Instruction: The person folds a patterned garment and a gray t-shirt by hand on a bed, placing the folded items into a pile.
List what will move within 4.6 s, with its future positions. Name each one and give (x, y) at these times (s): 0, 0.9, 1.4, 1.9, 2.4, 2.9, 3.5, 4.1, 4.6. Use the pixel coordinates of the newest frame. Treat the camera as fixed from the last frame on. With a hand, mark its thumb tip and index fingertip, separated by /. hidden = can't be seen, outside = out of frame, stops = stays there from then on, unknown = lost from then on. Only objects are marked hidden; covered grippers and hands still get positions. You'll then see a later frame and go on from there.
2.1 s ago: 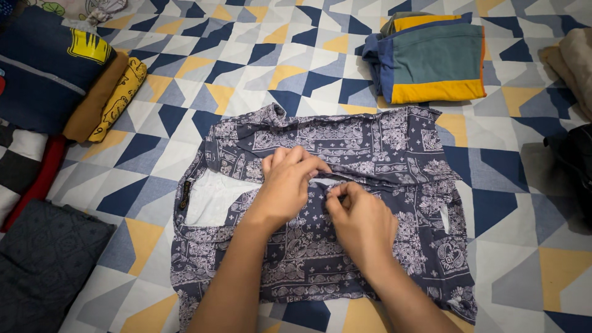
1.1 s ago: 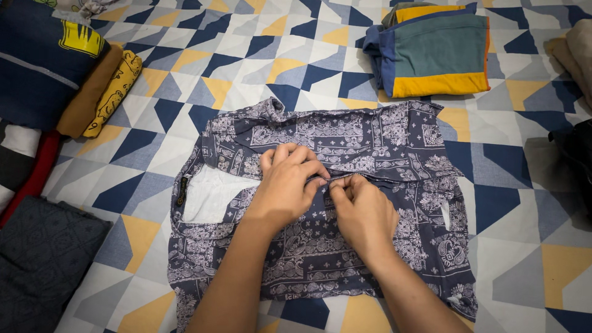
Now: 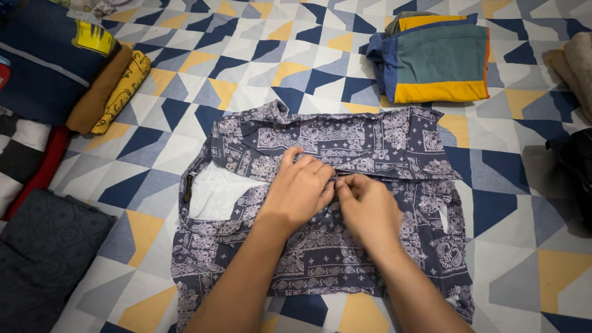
navy paisley button-up shirt: (325, 204) (331, 205) (333, 204) (336, 210) (335, 225) (358, 226) (351, 226) (358, 237) (347, 225)
left hand: (330, 185)/(327, 177) (335, 181)/(333, 174) (336, 177)/(333, 174) (340, 186)/(339, 175) (209, 222)/(178, 218) (216, 272)/(178, 233) (285, 218)/(265, 206) (294, 220)/(291, 197) (256, 190)/(259, 184)
right hand: (341, 185)/(344, 187) (344, 182)/(346, 181) (343, 181)/(346, 178) (346, 189)/(349, 178) (458, 235)/(478, 251) (488, 258)/(521, 230) (476, 212)/(488, 200) (341, 252)/(334, 234) (325, 221)/(328, 201)

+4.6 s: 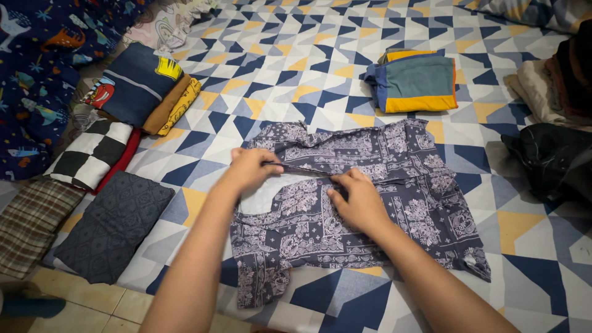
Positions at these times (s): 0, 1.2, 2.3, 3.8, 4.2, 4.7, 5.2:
left hand: (279, 170)/(280, 167) (310, 190)/(308, 180) (310, 183)/(315, 177) (314, 183)/(316, 182) (315, 188)/(315, 182) stops
right hand: (331, 191)/(333, 178) (322, 198)/(325, 186) (323, 194)/(325, 184) (322, 188)/(325, 190) (321, 189)/(326, 189) (324, 187)/(328, 187) (324, 191)/(328, 182)

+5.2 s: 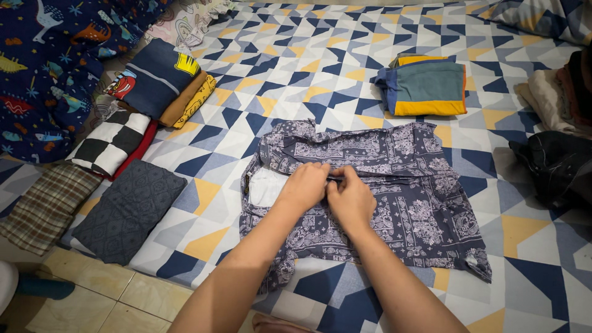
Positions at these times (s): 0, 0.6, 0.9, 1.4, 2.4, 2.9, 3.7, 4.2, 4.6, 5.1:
left hand: (322, 182)/(323, 173) (323, 182)/(328, 173) (322, 184)/(324, 177) (316, 184)/(311, 174) (254, 186)/(252, 181) (264, 187)/(257, 150) (263, 204)/(264, 180) (274, 185)/(278, 184) (262, 178)/(269, 171) (275, 180)/(285, 173)
right hand: (331, 184)/(335, 175) (332, 184)/(336, 176) (332, 185)/(332, 173) (333, 184)/(332, 177) (314, 193)/(312, 183) (312, 193)/(310, 181) (319, 186)/(320, 183) (324, 176)/(329, 179) (324, 171)/(331, 173) (316, 185)/(311, 174)

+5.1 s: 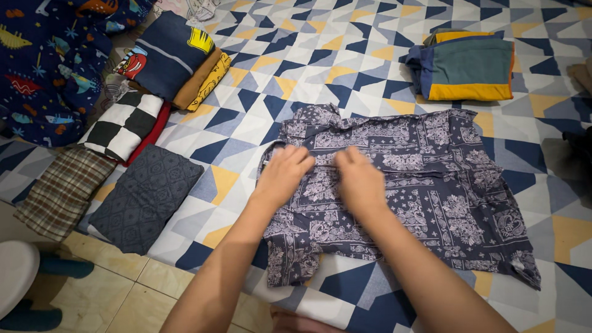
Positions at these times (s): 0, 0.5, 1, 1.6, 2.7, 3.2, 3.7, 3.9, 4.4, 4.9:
left hand: (299, 170)/(310, 163) (296, 176)/(309, 165) (299, 174)/(312, 168) (308, 162)/(308, 160) (308, 177)/(310, 172) (302, 182)/(308, 175) (312, 185)/(312, 177) (310, 180)/(312, 175) (319, 193)/(299, 176) (284, 185)/(277, 186)
right hand: (345, 177)/(339, 165) (312, 178)/(319, 180) (315, 178)/(319, 181) (316, 178)/(319, 181) (317, 177)/(322, 182) (319, 179)/(321, 183) (324, 186)/(320, 169) (323, 186)/(317, 170) (320, 189)/(318, 174) (295, 169)/(293, 159)

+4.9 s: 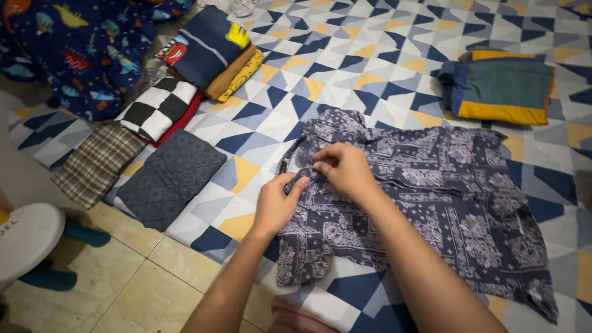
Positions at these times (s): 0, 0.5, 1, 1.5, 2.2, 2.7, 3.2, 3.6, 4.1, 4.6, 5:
left hand: (307, 180)/(300, 182) (295, 175)/(289, 176) (295, 184)/(298, 182) (298, 192)/(297, 190) (294, 174)/(290, 176) (294, 173)/(293, 174) (293, 174)/(291, 174) (294, 176)/(291, 175) (292, 178)/(288, 175) (290, 173)/(291, 171) (293, 174)/(292, 178)
right hand: (319, 167)/(318, 157) (319, 168)/(319, 168) (334, 162)/(318, 159) (334, 156)/(319, 149) (303, 162)/(310, 161) (305, 172)/(305, 173) (302, 175)/(303, 173) (304, 174)/(303, 175) (305, 172)/(302, 175) (300, 179)/(304, 177) (297, 181)/(303, 179)

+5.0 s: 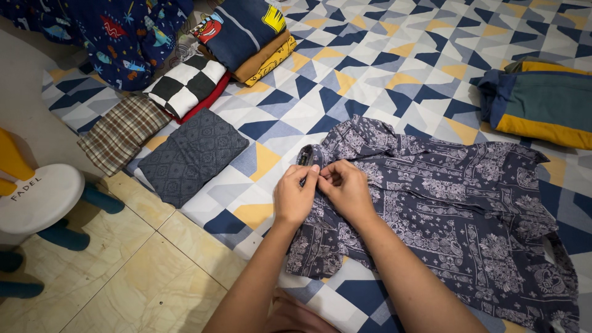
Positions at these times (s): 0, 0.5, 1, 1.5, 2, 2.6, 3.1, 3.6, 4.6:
navy paisley button-up shirt: (427, 211) (427, 210) (428, 211) (428, 213) (426, 219) (415, 206) (422, 200) (418, 195) (433, 198)
left hand: (316, 169)/(313, 173) (311, 169)/(301, 149) (313, 173)/(295, 151) (314, 176)/(306, 162) (328, 160)/(306, 147) (361, 128)/(333, 123) (398, 123)/(395, 126) (392, 147)/(379, 121) (537, 250)/(523, 215)
right hand: (319, 176)/(325, 176) (315, 181)/(320, 178) (322, 174)/(321, 175) (325, 172)/(325, 175) (397, 174)/(399, 162) (525, 158)/(537, 171) (502, 153)/(511, 130) (506, 170)/(510, 152) (554, 238)/(568, 259)

